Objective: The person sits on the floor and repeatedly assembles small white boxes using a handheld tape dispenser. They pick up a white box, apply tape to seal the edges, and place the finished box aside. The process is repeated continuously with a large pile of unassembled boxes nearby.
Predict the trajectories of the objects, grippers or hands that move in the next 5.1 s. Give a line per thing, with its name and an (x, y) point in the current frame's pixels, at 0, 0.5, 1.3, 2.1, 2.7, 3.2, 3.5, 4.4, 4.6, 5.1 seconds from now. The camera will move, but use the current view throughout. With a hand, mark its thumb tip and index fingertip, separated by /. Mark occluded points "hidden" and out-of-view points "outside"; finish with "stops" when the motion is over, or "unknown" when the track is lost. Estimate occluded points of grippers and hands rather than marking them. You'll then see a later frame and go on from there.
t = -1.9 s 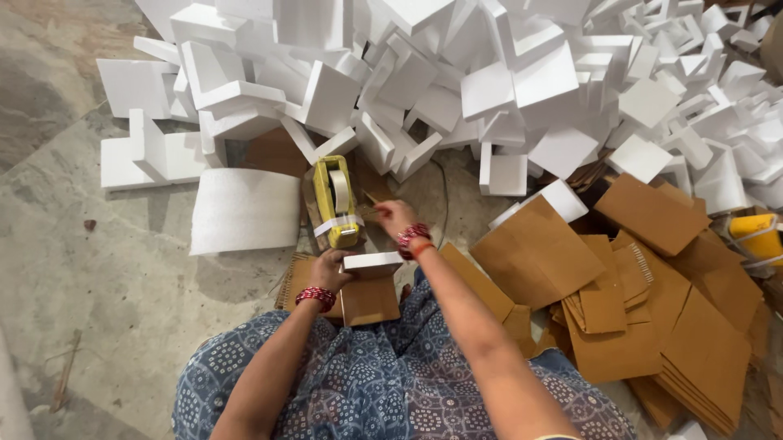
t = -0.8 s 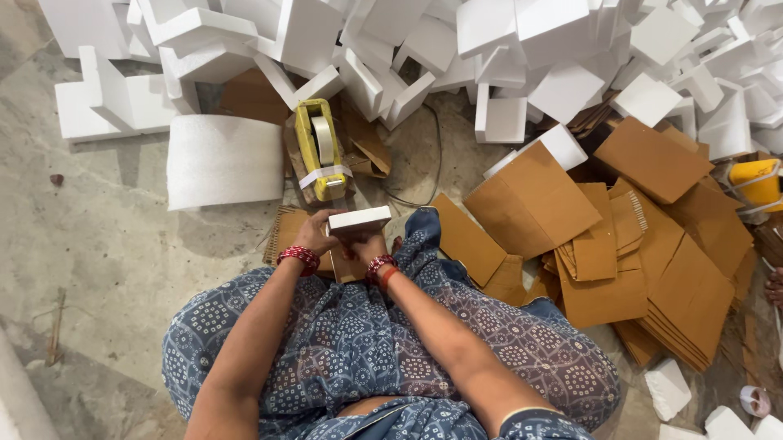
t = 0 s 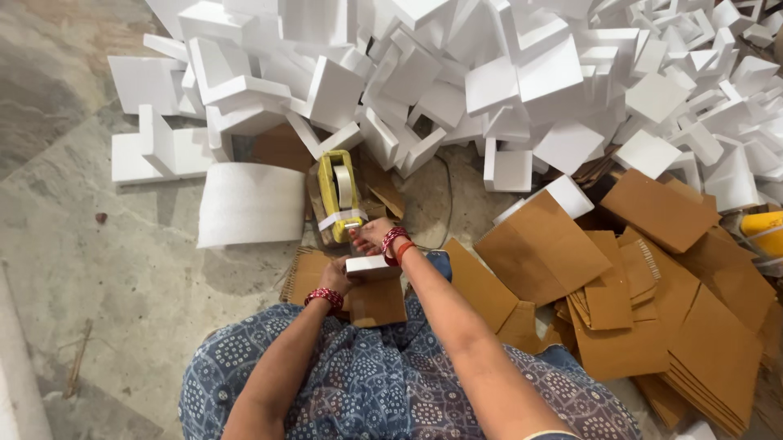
white foam corner with cardboard lining: (372, 281) (377, 281) (373, 277) (372, 266) (365, 259) (358, 258) (365, 260) (369, 262) (369, 275) (380, 288)
left hand: (361, 275)/(359, 259) (368, 276)/(361, 261) (361, 282)/(354, 255) (366, 280)/(354, 263) (344, 262)/(344, 245) (345, 263)/(346, 245) (349, 265)/(347, 243) (344, 268)/(346, 245) (345, 273)/(349, 252) (352, 288)/(352, 268)
right hand: (352, 230)/(355, 235) (353, 239)/(359, 242) (370, 254)/(376, 253) (368, 270)/(372, 247) (357, 211)/(361, 212) (364, 228)/(364, 230) (370, 282)/(373, 273) (342, 289)/(343, 288) (360, 253)/(356, 252) (354, 227)/(351, 231)

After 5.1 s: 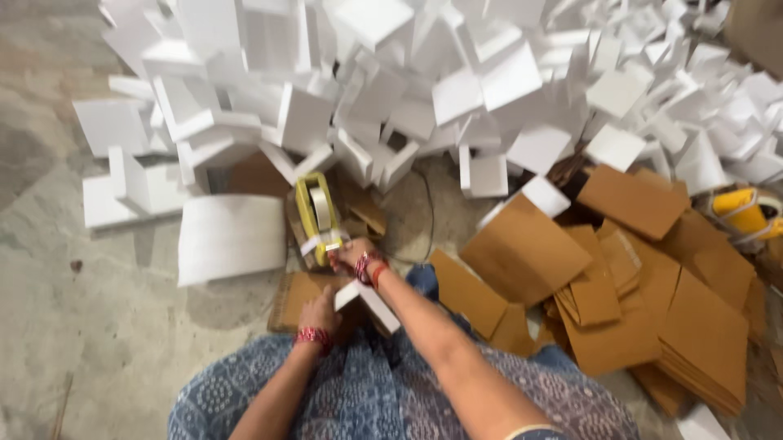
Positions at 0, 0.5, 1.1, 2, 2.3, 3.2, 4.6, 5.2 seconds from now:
white foam corner with cardboard lining: (365, 306) (380, 320) (381, 316) (364, 285) (366, 270) (374, 304) hidden hidden
white foam corner piece: hidden hidden hidden hidden hidden hidden (466, 150) (404, 210)
left hand: (337, 308)/(335, 289) (356, 315)/(360, 301) (372, 334)/(383, 321) (347, 303)/(337, 287) (348, 294)/(336, 282) (322, 277)/(333, 277) (302, 303)/(280, 276) (285, 294)/(262, 275)
right hand: (333, 248)/(331, 252) (363, 289)/(375, 284) (391, 273)/(407, 266) (429, 264)/(430, 255) (388, 314)/(372, 290) (405, 300)/(407, 265) (449, 207)/(450, 203) (401, 233)/(403, 198)

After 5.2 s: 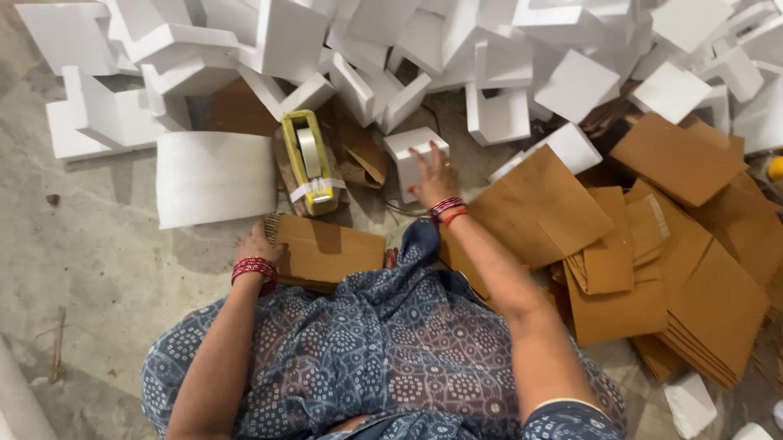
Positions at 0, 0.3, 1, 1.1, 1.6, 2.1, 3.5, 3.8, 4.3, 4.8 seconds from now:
white foam corner piece: (416, 159) (425, 150) (447, 162) (447, 164) (457, 172) (486, 157) (325, 269) (314, 268) (314, 261) (321, 257)
long brown cardboard strip: (330, 252) (330, 252) (330, 252) (330, 252) (330, 252) (330, 252) (254, 246) (255, 238) (289, 226) (293, 227)
left hand: (286, 245)/(262, 224) (280, 252)/(266, 241) (295, 251)/(280, 234) (302, 255)/(281, 234) (327, 259)/(300, 232) (328, 252)/(299, 232) (271, 198)/(283, 187) (273, 199)/(291, 185) (303, 200)/(311, 195) (325, 230)/(318, 212)
right hand: (411, 186)/(415, 146) (406, 164)/(408, 147) (443, 167)/(444, 158) (443, 168)/(443, 156) (442, 175)/(440, 162) (489, 156)/(499, 141) (346, 260)/(326, 252) (334, 266)/(315, 258) (331, 250)/(315, 236) (330, 233)/(320, 209)

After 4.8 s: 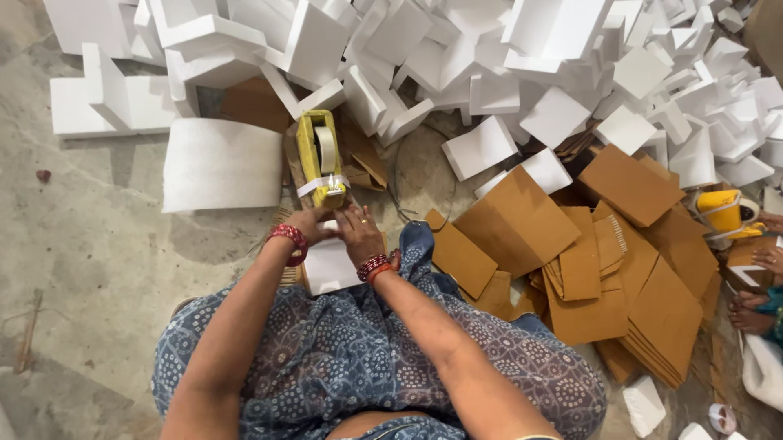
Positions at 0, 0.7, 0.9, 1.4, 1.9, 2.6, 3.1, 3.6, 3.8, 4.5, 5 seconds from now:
white foam corner piece: (330, 259) (332, 260) (333, 265) (330, 260) (332, 262) (332, 264) (328, 267) (331, 265) (327, 268) (314, 258) (314, 257)
long brown cardboard strip: (325, 220) (302, 261) (302, 266) hidden hidden hidden hidden hidden hidden hidden hidden
left hand: (337, 233)/(329, 216) (305, 218)/(301, 245) (304, 222)/(303, 243) (317, 248)/(307, 240) (316, 256)/(303, 237) (319, 259)/(308, 244) (316, 252)/(318, 233) (312, 242)/(317, 233) (307, 246)/(312, 236) (298, 240)/(292, 229) (295, 240)/(290, 228)
right hand: (344, 234)/(338, 211) (343, 242)/(342, 222) (341, 245)/(340, 224) (339, 243)/(337, 220) (345, 252)/(347, 237) (348, 252)/(348, 234) (340, 253)/(346, 238) (382, 262)/(384, 244) (498, 280)/(494, 274) (482, 321)/(486, 300) (500, 308)/(501, 304)

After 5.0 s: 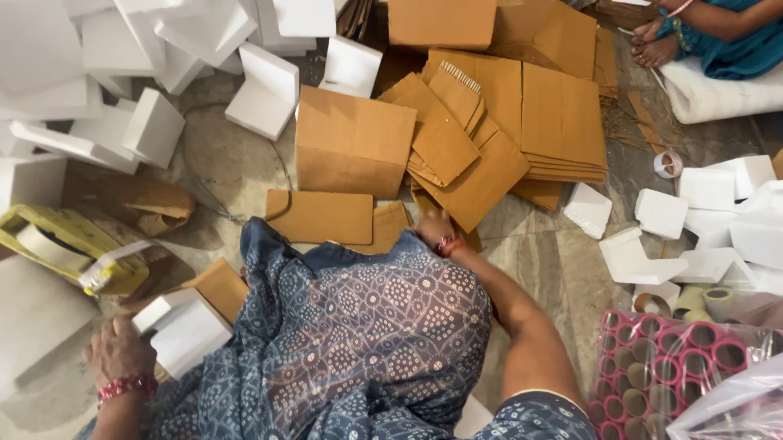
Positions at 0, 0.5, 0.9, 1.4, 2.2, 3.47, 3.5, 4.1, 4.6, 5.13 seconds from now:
white foam corner piece: (184, 330) (188, 330) (189, 329) (204, 323) (207, 330) (197, 301) (200, 297) (203, 295) (191, 298) (200, 281)
creased brown cardboard sheet: (389, 227) (381, 135) (352, 204) (361, 217) (252, 281) (223, 314) (220, 320) (218, 325) (209, 326) (216, 306)
small brown cardboard sheet: hidden (438, 215) (375, 171) (380, 183) stops
left hand: (146, 333)/(127, 328) (147, 331)/(134, 322) (153, 331)/(135, 322) (170, 322)/(162, 313) (170, 317)/(168, 310) (179, 282)/(204, 282) (187, 288)/(203, 283) (177, 308)/(173, 300) (167, 310)/(167, 302) (159, 321)/(157, 312)
right hand: (409, 233)/(409, 227) (428, 149)/(435, 144) (404, 182)/(406, 171) (359, 222)/(355, 205) (273, 253)/(262, 255) (232, 307)/(230, 295) (230, 307)/(228, 293) (215, 303)/(230, 274) (214, 296)/(193, 269) (215, 271)/(206, 263)

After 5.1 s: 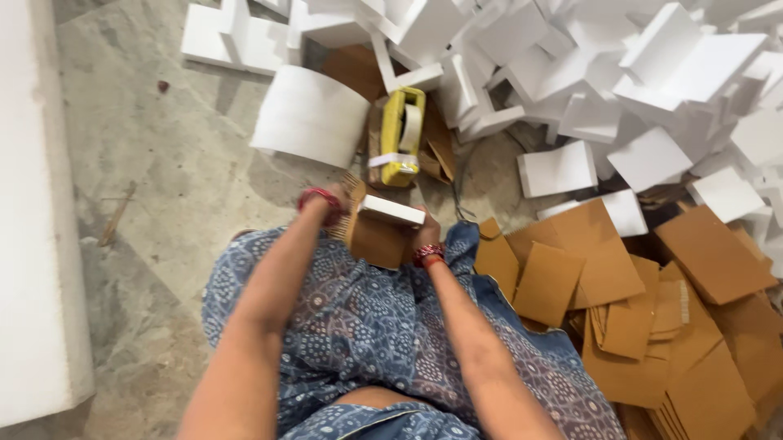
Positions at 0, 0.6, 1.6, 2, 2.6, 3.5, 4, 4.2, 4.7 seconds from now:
creased brown cardboard sheet: (379, 238) (380, 242) (379, 250) (378, 252) (376, 243) (379, 256) (374, 244) stops
left hand: (343, 209)/(342, 201) (350, 220)/(360, 205) (380, 220)/(387, 211) (384, 221)/(387, 208) (384, 223)/(392, 208) (380, 232)/(391, 217) (374, 216)/(386, 200) stops
right hand: (405, 220)/(408, 211) (404, 227)/(409, 211) (389, 227)/(395, 210) (398, 219)/(395, 201) (407, 206)/(404, 197) (402, 190)/(405, 197) (403, 232)/(402, 232) (397, 235)/(397, 235) (386, 222)/(398, 227)

